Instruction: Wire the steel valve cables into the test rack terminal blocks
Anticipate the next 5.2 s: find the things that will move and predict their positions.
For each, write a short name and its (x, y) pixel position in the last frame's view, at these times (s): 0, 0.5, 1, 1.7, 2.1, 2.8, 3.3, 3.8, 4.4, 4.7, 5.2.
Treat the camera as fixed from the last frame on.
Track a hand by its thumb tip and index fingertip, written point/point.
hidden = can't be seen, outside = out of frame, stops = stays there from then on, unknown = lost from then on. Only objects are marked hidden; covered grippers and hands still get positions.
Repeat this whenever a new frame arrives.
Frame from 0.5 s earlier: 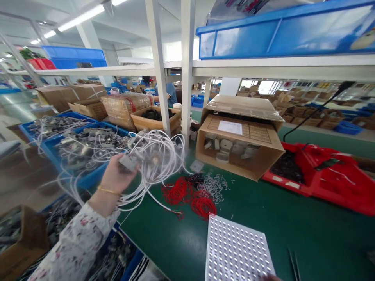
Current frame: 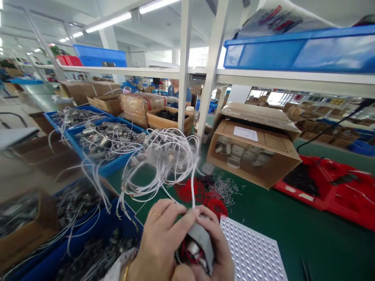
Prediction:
gray valve housing with white cable: (196, 246) outside (207, 236) (220, 244) (224, 249) (222, 250) (220, 247) (219, 246) (217, 248) (223, 249) (229, 251)
left hand: (191, 261)/(200, 208) (217, 185)/(212, 179) (212, 260)/(209, 219) (220, 263)/(221, 224) (216, 258)/(221, 224) (223, 262)/(225, 235) (223, 263)/(224, 235) (225, 260)/(218, 230) (222, 260)/(218, 233) (225, 259)/(225, 230) (227, 257)/(229, 234)

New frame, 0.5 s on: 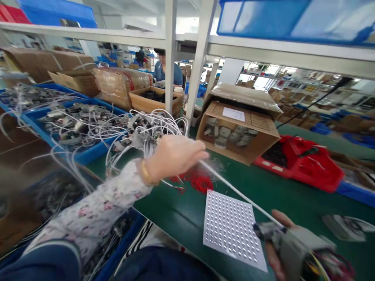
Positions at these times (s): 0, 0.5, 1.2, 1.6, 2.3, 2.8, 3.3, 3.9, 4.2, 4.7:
gray valve housing with white cable: (305, 254) (194, 209) (205, 214) (208, 218) (207, 219) (205, 216) (204, 216) (203, 218) (208, 218) (213, 218)
left hand: (205, 161)/(199, 157) (198, 228)/(196, 194) (205, 228)/(207, 197) (201, 225)/(207, 197) (207, 227)/(210, 206) (208, 228)/(209, 206) (209, 226)/(204, 203) (206, 226)/(204, 205) (209, 225)/(210, 202) (211, 223)/(213, 204)

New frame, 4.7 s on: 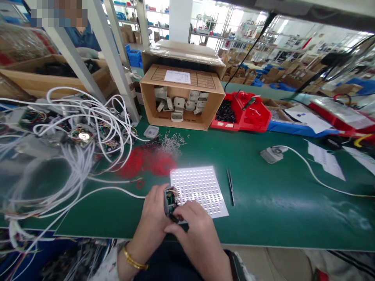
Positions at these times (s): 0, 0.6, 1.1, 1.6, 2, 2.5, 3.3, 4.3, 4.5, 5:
gray valve housing with white cable: (171, 203) (167, 205) (158, 201) (156, 197) (155, 197) (161, 194) (169, 190) stops
left hand: (172, 207)/(170, 188) (167, 216)/(166, 193) (154, 212)/(145, 186) (151, 201)/(155, 183) (156, 206)/(154, 182) unknown
right hand: (177, 210)/(178, 211) (175, 215)/(172, 215) (174, 156)/(173, 158) (157, 138)/(158, 142) (184, 132)/(188, 136) (217, 155)/(220, 159) (207, 155)/(212, 159) (206, 158)/(204, 160) (216, 150)/(217, 152) (209, 149)/(208, 151)

